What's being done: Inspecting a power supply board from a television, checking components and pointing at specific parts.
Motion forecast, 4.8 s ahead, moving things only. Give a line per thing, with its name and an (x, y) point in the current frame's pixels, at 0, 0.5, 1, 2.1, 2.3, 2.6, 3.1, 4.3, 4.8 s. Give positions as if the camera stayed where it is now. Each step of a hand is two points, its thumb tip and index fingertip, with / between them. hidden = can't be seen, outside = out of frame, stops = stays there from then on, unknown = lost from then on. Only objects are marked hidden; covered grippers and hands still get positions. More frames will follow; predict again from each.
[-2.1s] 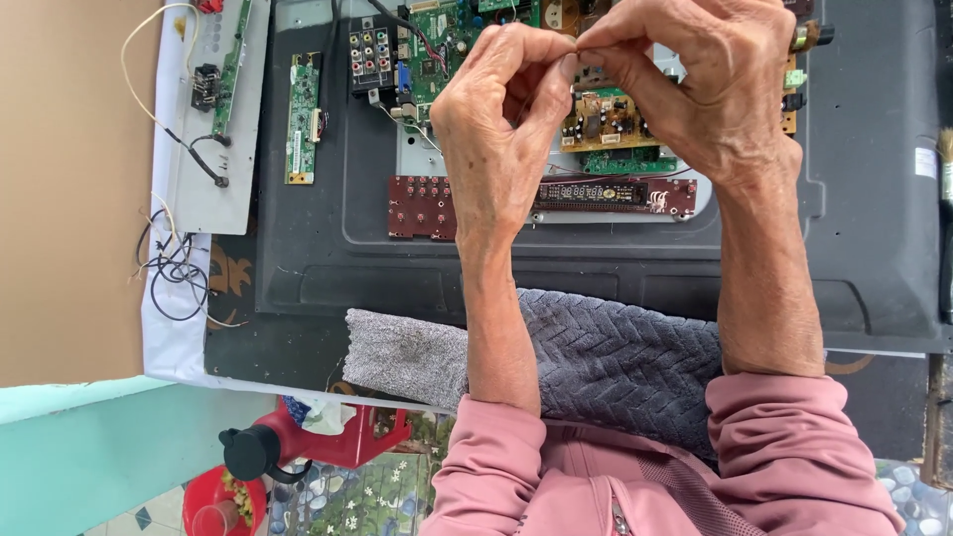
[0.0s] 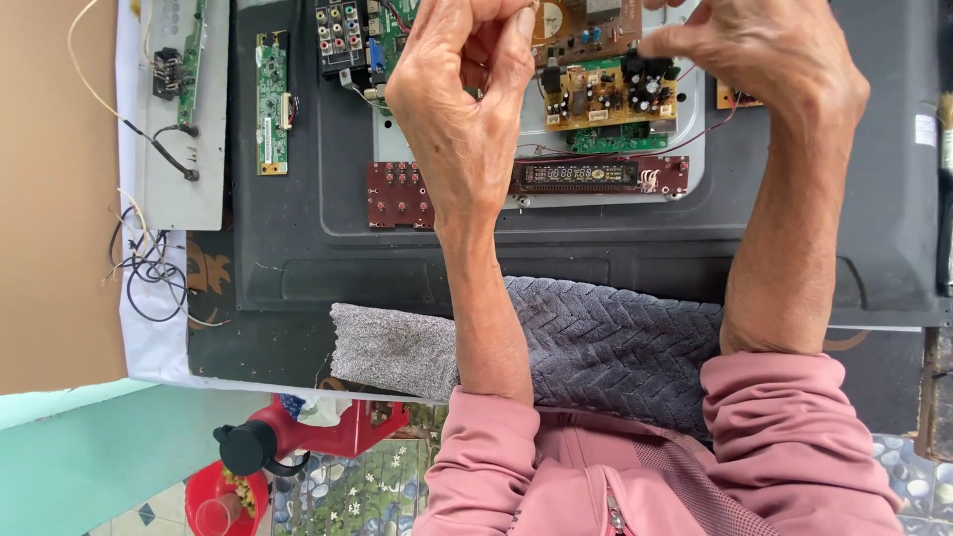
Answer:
yellow circuit board with capacitors: (610, 92) (610, 94) (641, 31) (686, 24) (683, 30) (674, 41) (692, 49) (678, 55) (734, 51)
short thin wire: hidden (568, 3) (561, 8) (552, 35) hidden hidden hidden hidden hidden
left hand: (525, 13)/(530, 21) (545, 18)/(549, 21) (538, 23)/(537, 13) (536, 37)/(541, 32) (541, 39)/(546, 31) (540, 43)/(546, 31) (547, 48)/(563, 67) (546, 48)/(568, 60) (558, 46)/(580, 54)
right hand: (641, 61)/(689, 63) (633, 82)/(628, 56) (664, 34)/outside (696, 20)/outside (692, 27)/outside (687, 33)/(683, 13) (682, 46)/(683, 8) (680, 38)/(721, 45) unknown

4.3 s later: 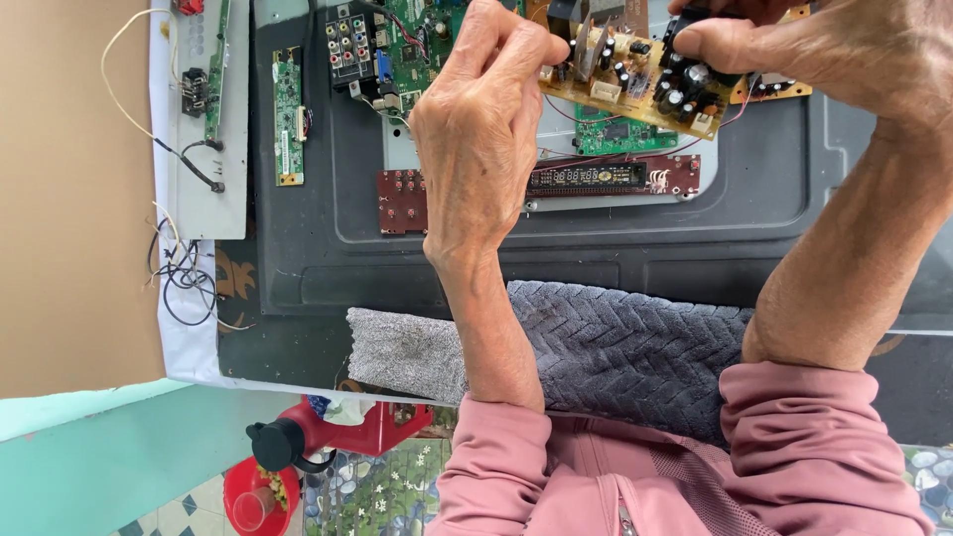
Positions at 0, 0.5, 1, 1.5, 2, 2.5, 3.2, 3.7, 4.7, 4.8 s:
yellow circuit board with capacitors: (636, 69) (644, 68) (642, 68) (640, 61) (642, 74) (635, 76) (632, 64) (628, 59) (640, 52) (643, 51)
left hand: (537, 54)/(557, 66) (549, 52)/(569, 60) (525, 52)/(568, 52) (524, 43)/(554, 44) (529, 58)/(557, 62) (512, 51)/(547, 53) (512, 52)/(540, 50) (511, 46)/(535, 39) (520, 58)/(562, 51) (539, 59)/(567, 39)

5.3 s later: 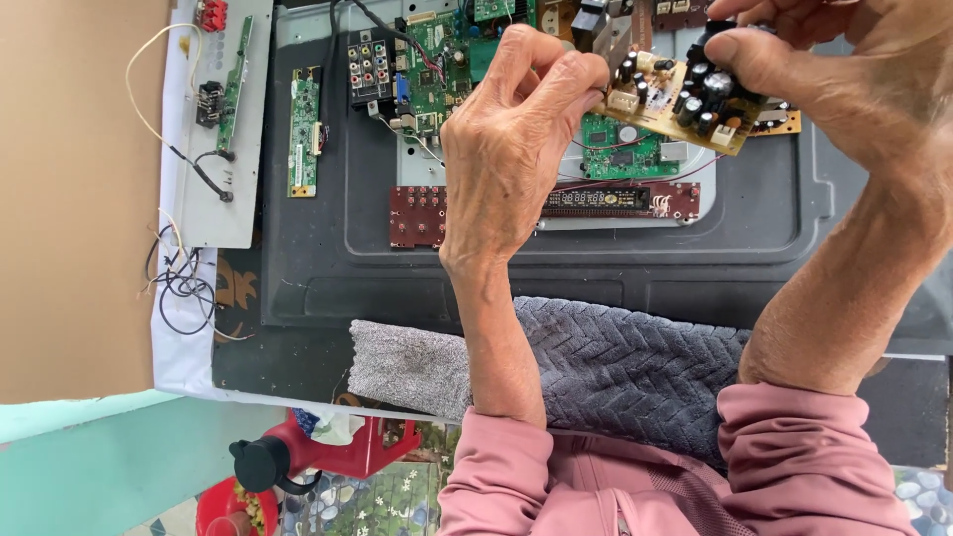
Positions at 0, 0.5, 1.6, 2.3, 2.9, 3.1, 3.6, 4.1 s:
yellow circuit board with capacitors: (667, 82) (673, 55) (566, 27) (544, 35) (569, 11) (581, 11) outside outside
left hand: (593, 81)/(601, 83) (590, 59)/(595, 61) (471, 39)/(467, 24) (453, 50)/(448, 41) (461, 46)/(459, 34) (480, 49)/(492, 39) (496, 36)/(486, 2) (506, 33)/outside
right hand: (722, 33)/(730, 15) (729, 13)/outside (614, 55)/(656, 35) (596, 53)/outside (600, 64)/outside (641, 24)/outside (620, 36)/outside (631, 29)/outside

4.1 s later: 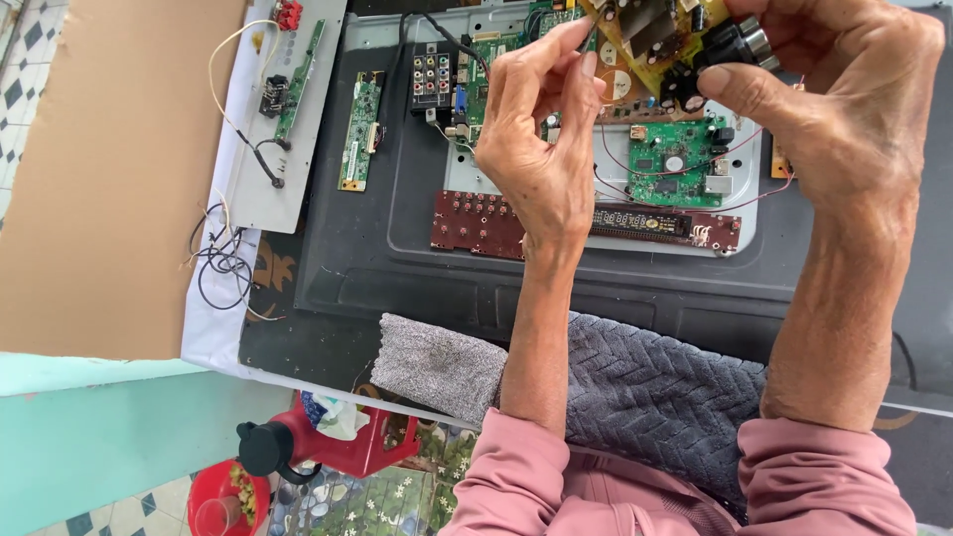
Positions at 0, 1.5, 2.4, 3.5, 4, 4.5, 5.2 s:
yellow circuit board with capacitors: (670, 33) (648, 55) (666, 62) (662, 66) (654, 58) (646, 49) (643, 48)
left hand: (584, 67)/(575, 36) (574, 61)/(564, 44) (564, 68)/(566, 62) (571, 64)/(562, 64) (570, 67)/(562, 49) (583, 60)/(569, 48) (584, 60)/(567, 49)
right hand: (695, 74)/(730, 13) (677, 88)/(711, 40) (694, 71)/(746, 21) (697, 87)/(748, 14) (689, 86)/(736, 21) (691, 77)/(715, 21) (679, 93)/(713, 24)

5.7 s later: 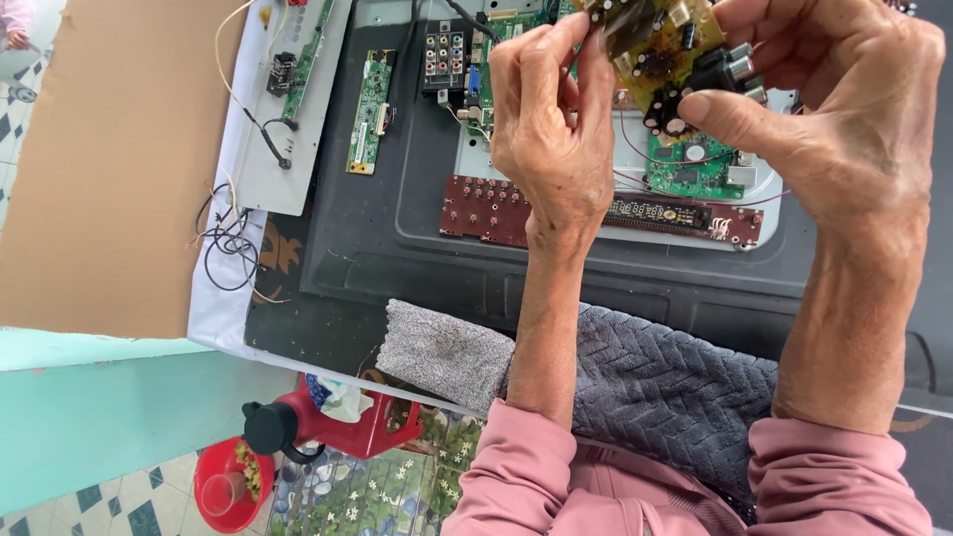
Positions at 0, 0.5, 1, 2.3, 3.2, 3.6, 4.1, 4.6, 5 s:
yellow circuit board with capacitors: (664, 51) (668, 39) (678, 31) (751, 17) (723, 137) stops
short thin wire: hidden hidden hidden (630, 17) (687, 58) (715, 56) (691, 58) (704, 45) (697, 49)
left hand: (590, 34)/(588, 24) (596, 36)/(587, 26) (605, 43)/(586, 24) (607, 47)/(608, 19) (664, 63)/(668, 64) (696, 65)/(698, 71) (677, 55)/(680, 59) (677, 53)/(679, 57) (692, 57)/(691, 50)
right hand: (676, 94)/(727, 29) (691, 85)/(732, 21) (721, 73)/(751, 2) (809, 34)/outside (757, 117)/(736, 94) (733, 61)/(722, 41) (705, 66)/(713, 78) (749, 34)/(760, 11) (686, 39)/(707, 50)

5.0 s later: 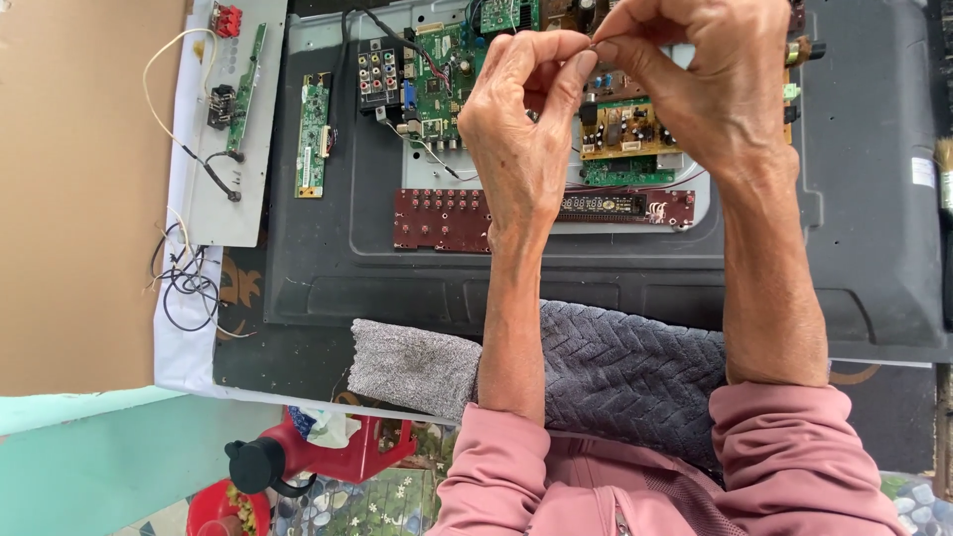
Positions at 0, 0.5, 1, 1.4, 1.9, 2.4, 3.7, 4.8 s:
yellow circuit board with capacitors: (637, 128) (637, 128) (637, 128) (637, 128) (644, 116) (678, 20) (657, 24) (618, 27)
short thin wire: (593, 45) (596, 47) (610, 48) (575, 30) (552, 38) (565, 44) (587, 53) (542, 37)
left hand: (587, 53)/(585, 47) (598, 49)/(594, 55) (601, 46)/(603, 64) (548, 47)/(556, 57) (532, 54)/(535, 62) (537, 53)/(549, 47) (561, 57)/(571, 56) (524, 44)/(528, 42)
right hand: (585, 37)/(604, 45) (600, 36)/(630, 57) (624, 35)/(633, 44) (672, 45)/(665, 52) (667, 102)/(651, 82) (710, 16)/outside (684, 9)/outside (630, 7)/outside

